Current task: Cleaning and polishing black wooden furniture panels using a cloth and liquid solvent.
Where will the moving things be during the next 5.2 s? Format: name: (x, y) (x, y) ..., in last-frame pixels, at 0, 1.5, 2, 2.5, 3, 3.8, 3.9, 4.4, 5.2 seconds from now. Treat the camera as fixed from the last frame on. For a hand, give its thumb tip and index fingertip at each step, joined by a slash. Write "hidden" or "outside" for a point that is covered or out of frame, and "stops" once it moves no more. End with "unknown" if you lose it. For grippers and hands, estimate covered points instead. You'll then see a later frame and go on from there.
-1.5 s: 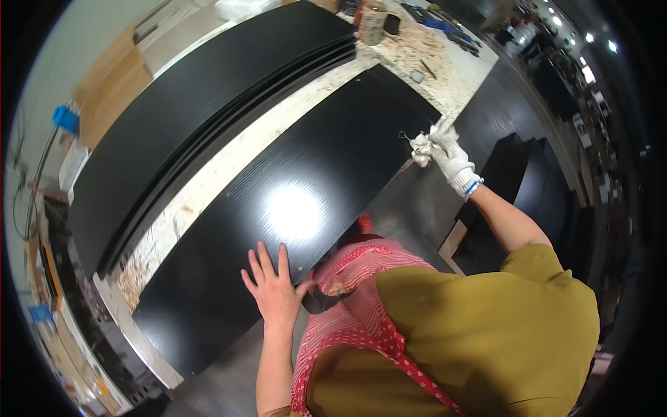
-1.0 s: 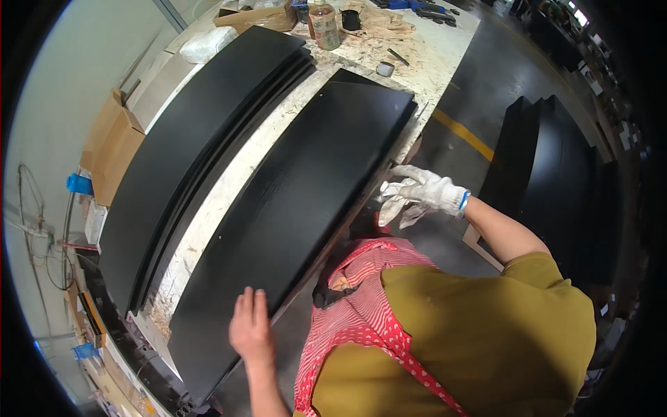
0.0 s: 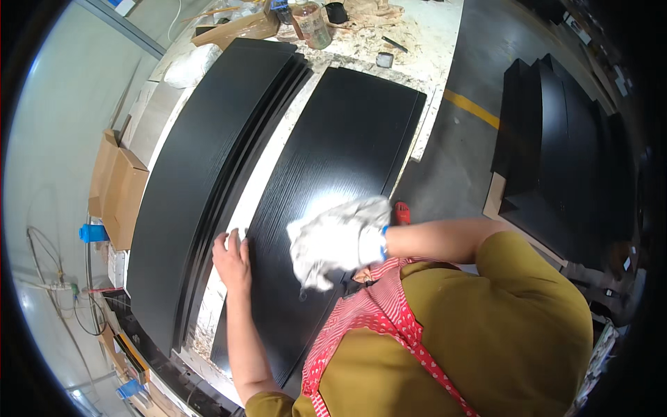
long black wooden panel: (318, 193) (331, 219) stops
white wiping cloth: (318, 250) (395, 92) (286, 223) (280, 312) (274, 358) (235, 345) (238, 340) (260, 297) (393, 105)
left hand: (245, 244)/(235, 234) (256, 258)/(243, 242) (288, 239)/(263, 226) (301, 328)/(285, 320) (292, 365)/(283, 369) (250, 347)/(247, 351) (235, 372)/(233, 376) (235, 311)/(238, 291) (277, 219)/(254, 204)
right hand: (324, 267)/(316, 262) (387, 110)/(377, 101) (300, 228)/(294, 209) (345, 129)/(333, 111) (342, 129)/(331, 112) (345, 129)/(334, 113) (342, 131)/(330, 116) (310, 221)/(300, 196) (386, 114)/(388, 120)

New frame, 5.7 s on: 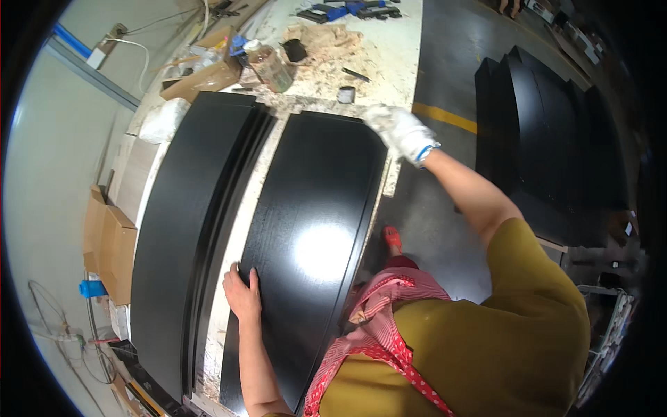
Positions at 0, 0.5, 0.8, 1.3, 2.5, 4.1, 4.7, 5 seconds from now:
long black wooden panel: (304, 245) (302, 238) (285, 242) (198, 244) (178, 243) (180, 201) stops
white wiping cloth: (380, 121) (381, 260) (360, 257) (288, 298) (284, 268) (367, 44) stops
small black and white applicator pad: (346, 95) (346, 95) (346, 95) (346, 95) (346, 95) (343, 88) (307, 63) (325, 49)
left hand: (251, 272)/(233, 264) (236, 269)/(230, 283) (218, 288)/(214, 303) (128, 352)/(122, 348) (211, 311)/(183, 281) (286, 203)/(267, 191) (305, 152)/(298, 147) (330, 76)/(327, 73)
right hand: (375, 127)/(375, 127) (373, 267)/(373, 269) (346, 275)/(355, 276) (269, 316)/(293, 314) (262, 278)/(261, 278) (341, 102)/(354, 82) (323, 86)/(319, 53) (343, 60)/(322, 30)

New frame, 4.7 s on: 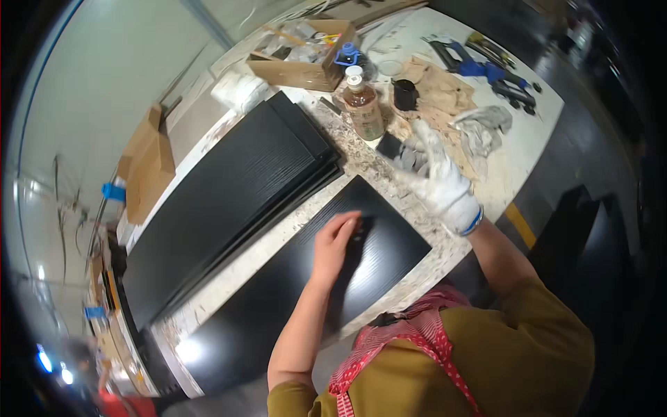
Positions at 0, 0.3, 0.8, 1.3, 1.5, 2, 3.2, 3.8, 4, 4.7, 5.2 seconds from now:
small black and white applicator pad: (397, 150) (421, 151) (394, 152) (383, 218) (391, 219) (394, 221) (490, 207) (514, 218) (515, 224) (516, 247) (506, 233)
scissors with orange and yellow handles: (329, 39) (329, 39) (329, 39) (329, 39) (319, 45) (323, 22) (533, 228) (544, 232) (545, 237) (547, 254) (551, 239)
left hand: (347, 228)/(346, 216) (416, 170)/(417, 160) (403, 168)/(379, 151) (395, 226)/(377, 222) (400, 226)/(381, 221) (403, 229)/(383, 223) (477, 204)/(492, 208) (504, 211)/(516, 219) (506, 215)/(518, 223) (510, 235)/(519, 246) (497, 224)/(511, 235)
right hand: (402, 178)/(422, 131) (437, 171)/(437, 116) (446, 108)/(430, 85) (330, 28)/(329, 27) (319, 44)/(321, 42) (340, 22)/(334, 24) (529, 241)/(536, 226) (545, 246)/(551, 227) (547, 252)/(553, 238) (549, 269)/(554, 258) (551, 255)/(556, 251)

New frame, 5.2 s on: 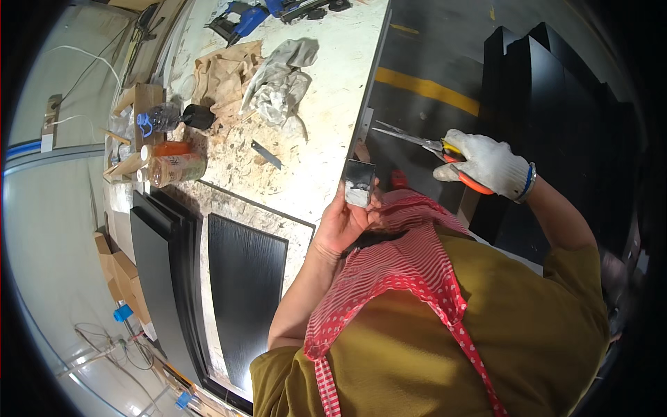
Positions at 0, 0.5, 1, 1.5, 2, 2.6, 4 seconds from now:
small black and white applicator pad: (359, 183) (351, 185) (351, 171) (361, 179) (363, 176) (344, 174) (350, 180)
scissors with orange and yellow handles: (440, 148) (443, 150) (408, 163) (404, 173) (406, 171) (415, 145) (433, 147)
left hand: (339, 183)/(370, 178) (336, 197)/(349, 174) (354, 176)/(343, 166) (363, 184)/(356, 167) (364, 180)/(362, 164) (336, 193)/(350, 162) (342, 194)/(352, 167)
right hand: (439, 181)/(455, 161) (447, 179)/(462, 150) (407, 200)/(425, 147) (407, 208)/(421, 159) (409, 203)/(425, 156) (409, 181)/(430, 152) (432, 173)/(451, 158)

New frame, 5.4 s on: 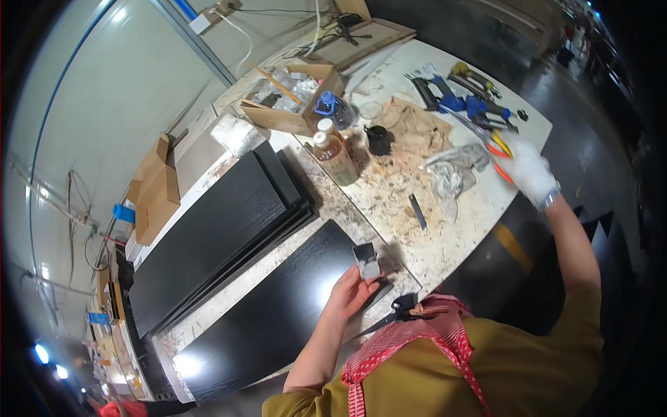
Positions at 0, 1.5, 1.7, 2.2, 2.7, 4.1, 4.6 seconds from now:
small black and white applicator pad: (366, 261) (400, 183) (425, 178) (438, 123) (427, 119) (393, 122) (397, 127)
scissors with orange and yellow handles: (490, 142) (321, 72) stops
left hand: (355, 271)/(369, 259) (401, 192)/(393, 184) (426, 186)/(426, 178) (366, 132)/(356, 125) (362, 136)/(355, 138) (353, 116)/(347, 117) (359, 138)/(357, 146)
right hand: (496, 156)/(498, 135) (423, 178)/(408, 196) (438, 174)/(425, 194) (451, 118)/(437, 132) (435, 124)/(424, 115) (396, 127)/(388, 121) (407, 119)/(402, 134)

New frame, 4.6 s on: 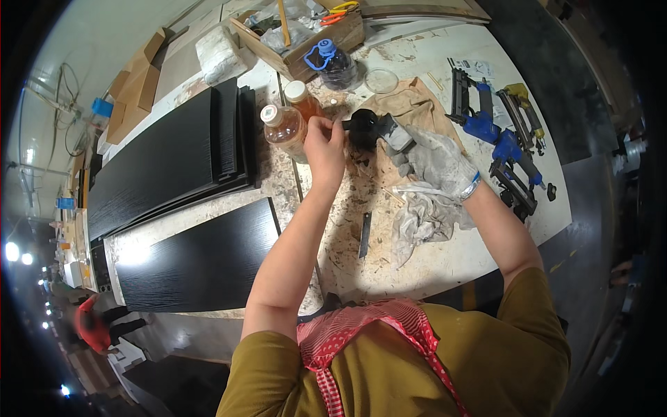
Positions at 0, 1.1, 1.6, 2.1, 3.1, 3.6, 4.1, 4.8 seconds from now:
small black and white applicator pad: (392, 131) (381, 138) (376, 142) (387, 130) (378, 138) (382, 139) (376, 138) (385, 125)
thin black-stained stirring blade: (349, 125) (347, 145) (351, 142) (348, 142) (356, 145) (349, 144) (356, 141) (349, 137)
left hand: (339, 120)/(333, 128) (331, 154)/(332, 159) (337, 146)/(336, 152) (332, 153)/(332, 157) (340, 153)/(340, 156) (335, 149)/(333, 156) (338, 150)/(337, 157) (348, 138)/(340, 143)
right hand: (411, 127)/(395, 142) (398, 132)/(382, 145) (394, 133)/(379, 147) (405, 129)/(386, 133) (394, 133)/(379, 143) (400, 137)/(384, 145) (392, 131)/(376, 141) (405, 127)/(387, 118)

